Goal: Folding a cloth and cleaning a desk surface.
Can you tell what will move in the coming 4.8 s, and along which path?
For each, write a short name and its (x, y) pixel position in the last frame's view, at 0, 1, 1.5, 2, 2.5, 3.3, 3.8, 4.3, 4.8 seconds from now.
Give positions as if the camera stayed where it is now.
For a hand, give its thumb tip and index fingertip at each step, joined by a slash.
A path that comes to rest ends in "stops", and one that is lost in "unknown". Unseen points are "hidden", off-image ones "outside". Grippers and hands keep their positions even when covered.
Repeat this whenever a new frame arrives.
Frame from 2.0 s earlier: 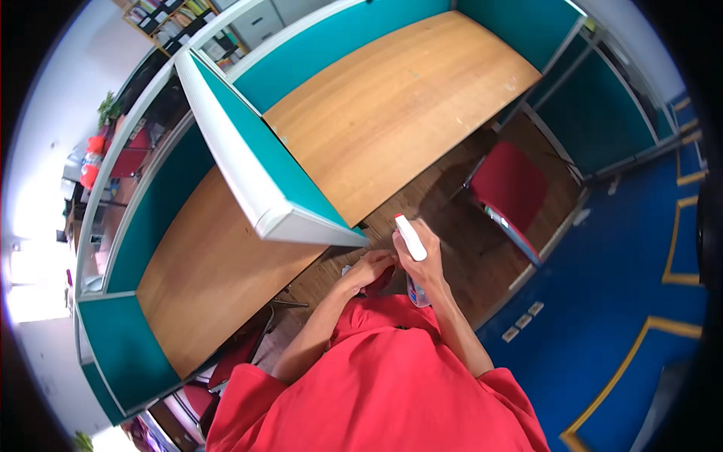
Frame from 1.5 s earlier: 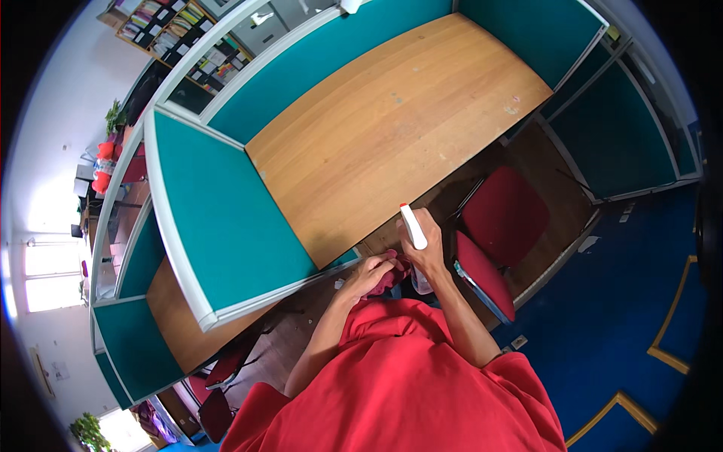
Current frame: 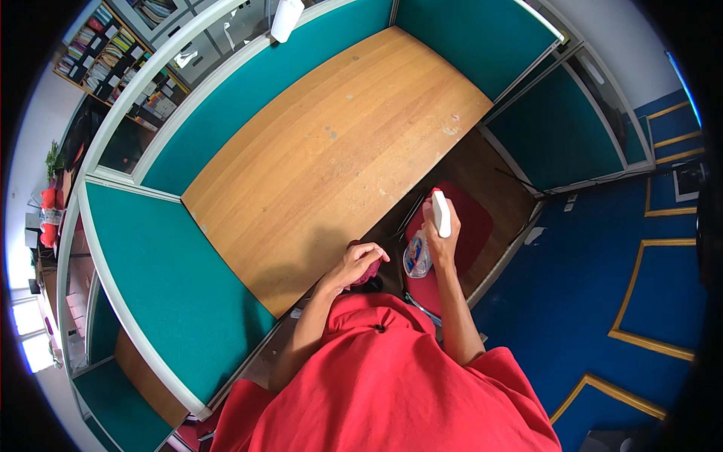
clear spray bottle with white trigger head: (425, 245) (376, 323) (297, 377) (205, 357) (199, 354) (199, 354) (199, 354) hidden hidden
magenta cleaning cloth: (366, 268) (353, 333) (309, 371) (267, 416) (274, 419) (314, 364) (365, 316) (368, 314) (409, 285)
red padded chair with chrome frame: (454, 243) (454, 243) (454, 243) (454, 243) (454, 243) (445, 250) (452, 255) (457, 278) (468, 265)
left hand: (382, 252)/(385, 261) (358, 323)/(364, 324) (313, 383)/(315, 377) (275, 428)/(275, 423) (269, 429)/(269, 424) (309, 374)/(310, 372) (353, 333)/(357, 333) (380, 308)/(385, 304) (412, 295)/(418, 282)
right hand: (426, 206)/(428, 204) (355, 311)/(354, 304) (282, 381)/(273, 370) (195, 360)/(182, 343) (214, 353)/(198, 337) (429, 310)/(431, 286) (456, 318)/(450, 298) (475, 356)/(472, 339) (431, 307)/(430, 277)

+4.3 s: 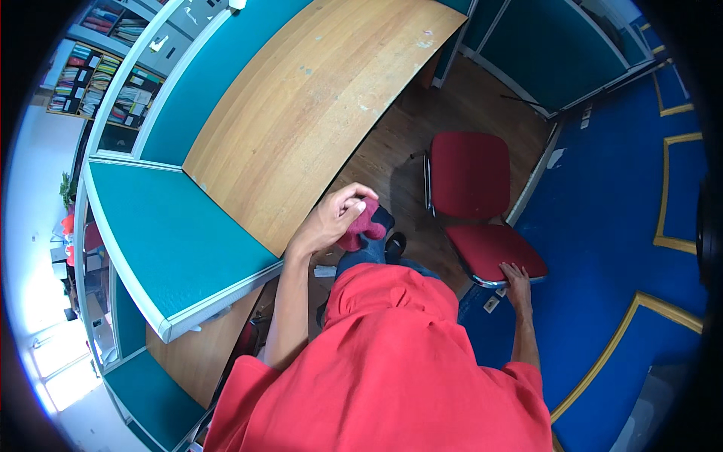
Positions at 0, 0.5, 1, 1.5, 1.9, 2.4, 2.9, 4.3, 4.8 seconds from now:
magenta cleaning cloth: (360, 224) (395, 177) (383, 136) (389, 95) (381, 5) (390, 23) (387, 22) (373, 6) (427, 24)
red padded chair with chrome frame: (476, 201) (471, 176) stops
left hand: (362, 203)/(370, 201) (391, 176)/(397, 162) (354, 136)/(356, 121) (347, 85)/(345, 86) (353, 5)/(350, 1) (418, 56)/(414, 54) (395, 34)/(385, 25) outside (436, 28)/(418, 21)
right hand: (508, 285)/(501, 264) (427, 200)/(416, 163) (381, 153)/(377, 141) (423, 83)/(425, 74) outside (454, 32)/(446, 26) (407, 27)/(395, 17) outside (433, 25)/(419, 14)

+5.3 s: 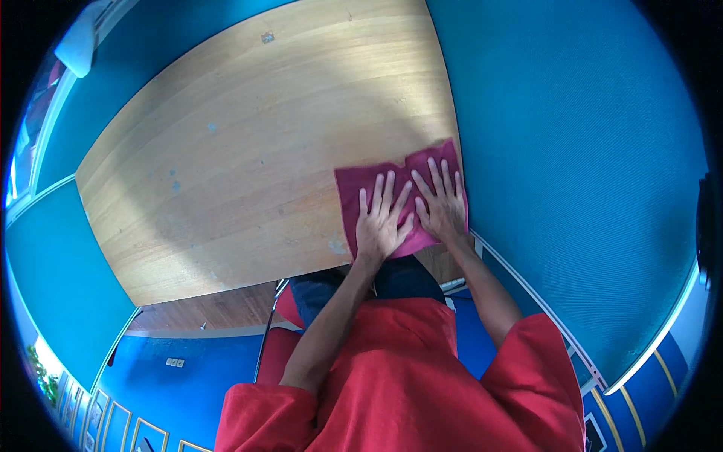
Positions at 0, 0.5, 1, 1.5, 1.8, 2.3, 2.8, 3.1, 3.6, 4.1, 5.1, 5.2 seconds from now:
magenta cleaning cloth: (402, 201) (379, 105) (378, 94) (384, 216) (381, 219) (326, 100) (314, 57) (328, 148) (336, 219) (284, 83) (292, 232) (290, 229)
left hand: (412, 217)/(408, 182) (386, 79)/(378, 43) (377, 46)/(366, 13) (394, 221)/(388, 187) (396, 233)/(389, 198) (326, 73)/(312, 39) (315, 46)/(297, 16) (335, 147)/(323, 110) (346, 228)/(335, 194) (282, 60)/(263, 31) (302, 237)/(287, 205) (300, 234)/(286, 202)
right hand: (418, 200)/(416, 171) (391, 69)/(389, 38) (377, 45)/(377, 16) (397, 224)/(395, 195) (396, 232)/(393, 206) (328, 75)/(319, 44) (317, 49)/(312, 19) (338, 155)/(336, 120) (352, 231)/(346, 203) (291, 61)/(283, 33) (305, 242)/(297, 215) (304, 239)/(295, 212)

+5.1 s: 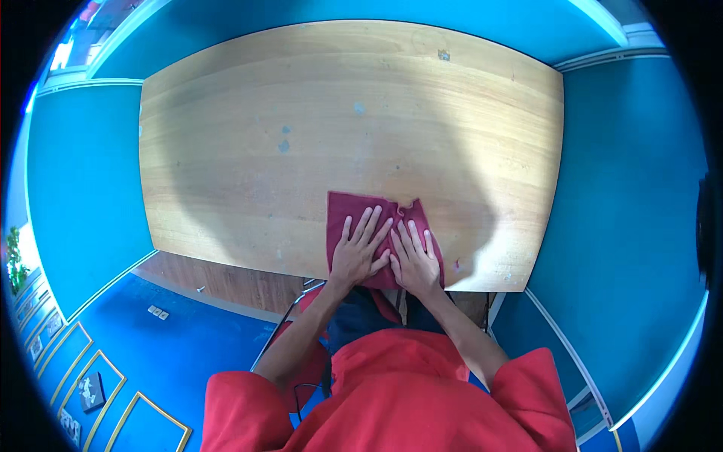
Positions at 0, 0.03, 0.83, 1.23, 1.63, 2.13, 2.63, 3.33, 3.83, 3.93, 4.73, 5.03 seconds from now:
magenta cleaning cloth: (384, 241) (384, 237) (375, 96) (350, 159) (337, 263) (350, 201) (364, 208) (409, 200) (412, 257) (412, 271) (491, 243) (496, 232)
left hand: (388, 249)/(388, 214) (388, 246)/(389, 210) (381, 60)/(374, 25) (353, 160)/(350, 126) (343, 269)/(339, 239) (354, 194)/(348, 159) (371, 211)/(367, 177) (422, 197)/(422, 159) (420, 262)/(425, 231) (420, 281)/(426, 252) (507, 254)/(519, 225) (513, 243)/(523, 213)
right hand: (389, 255)/(392, 227) (389, 251)/(392, 223) (382, 66)/(387, 34) (357, 160)/(362, 126) (345, 274)/(347, 249) (358, 198)/(353, 169) (374, 216)/(375, 185) (426, 198)/(427, 167) (421, 267)/(428, 241) (422, 286)/(428, 262) (516, 239)/(526, 215) (514, 234)/(527, 212)

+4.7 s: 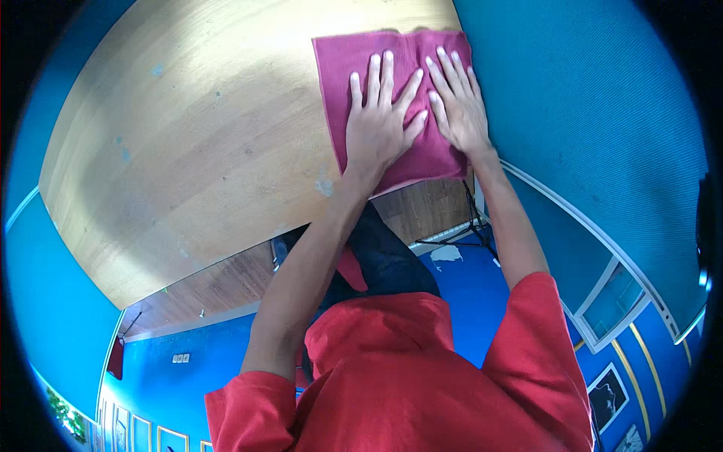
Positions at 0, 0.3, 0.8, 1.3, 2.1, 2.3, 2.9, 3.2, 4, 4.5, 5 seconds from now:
magenta cleaning cloth: (398, 111) (397, 95) (398, 117) outside (373, 129) (370, 152) (292, 12) (285, 5) (329, 159) (272, 116) (211, 25)
left hand: (427, 114)/(421, 72) (427, 97)/(418, 56) (421, 120)/(413, 81) outside (387, 136)/(381, 101) (384, 178)/(378, 144) outside outside (339, 175)/(325, 144) (274, 117)/(257, 86) (193, 2)/outside
right hand: (431, 92)/(428, 58) (425, 87)/(425, 53) (426, 116)/(425, 83) outside (390, 129)/(392, 90) (389, 170)/(393, 136) outside outside (343, 170)/(338, 135) (276, 109)/(266, 73) outside

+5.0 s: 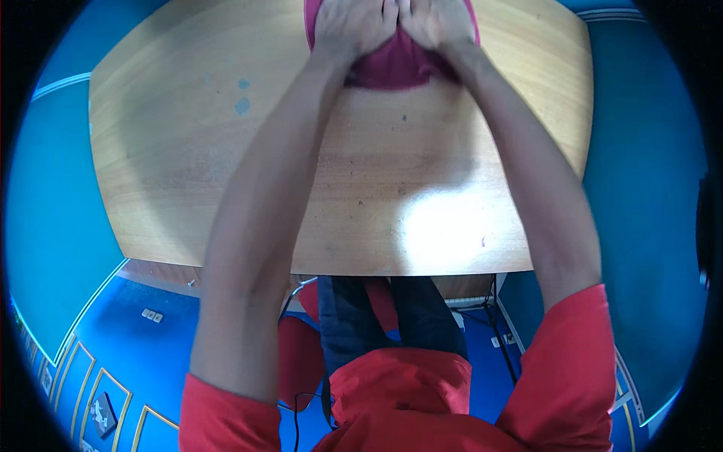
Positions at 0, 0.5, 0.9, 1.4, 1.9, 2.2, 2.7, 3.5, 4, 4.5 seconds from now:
magenta cleaning cloth: (392, 32) (392, 50) (351, 177) (321, 213) (246, 48) (241, 23) (232, 69) (250, 224) (203, 122) (198, 64)
left hand: outside (395, 1)/outside (355, 181)/(347, 139) (325, 224)/(313, 190) (248, 44)/(245, 15) (235, 3)/outside (231, 62)/(225, 30) (261, 241)/(246, 211) (207, 119)/(193, 84) (189, 31)/(179, 5)
right hand: outside outside (359, 173)/(364, 131) (326, 220)/(325, 182) (255, 38)/(256, 4) outside (240, 57)/(240, 21) (257, 242)/(248, 207) (208, 116)/(202, 77) (193, 27)/outside

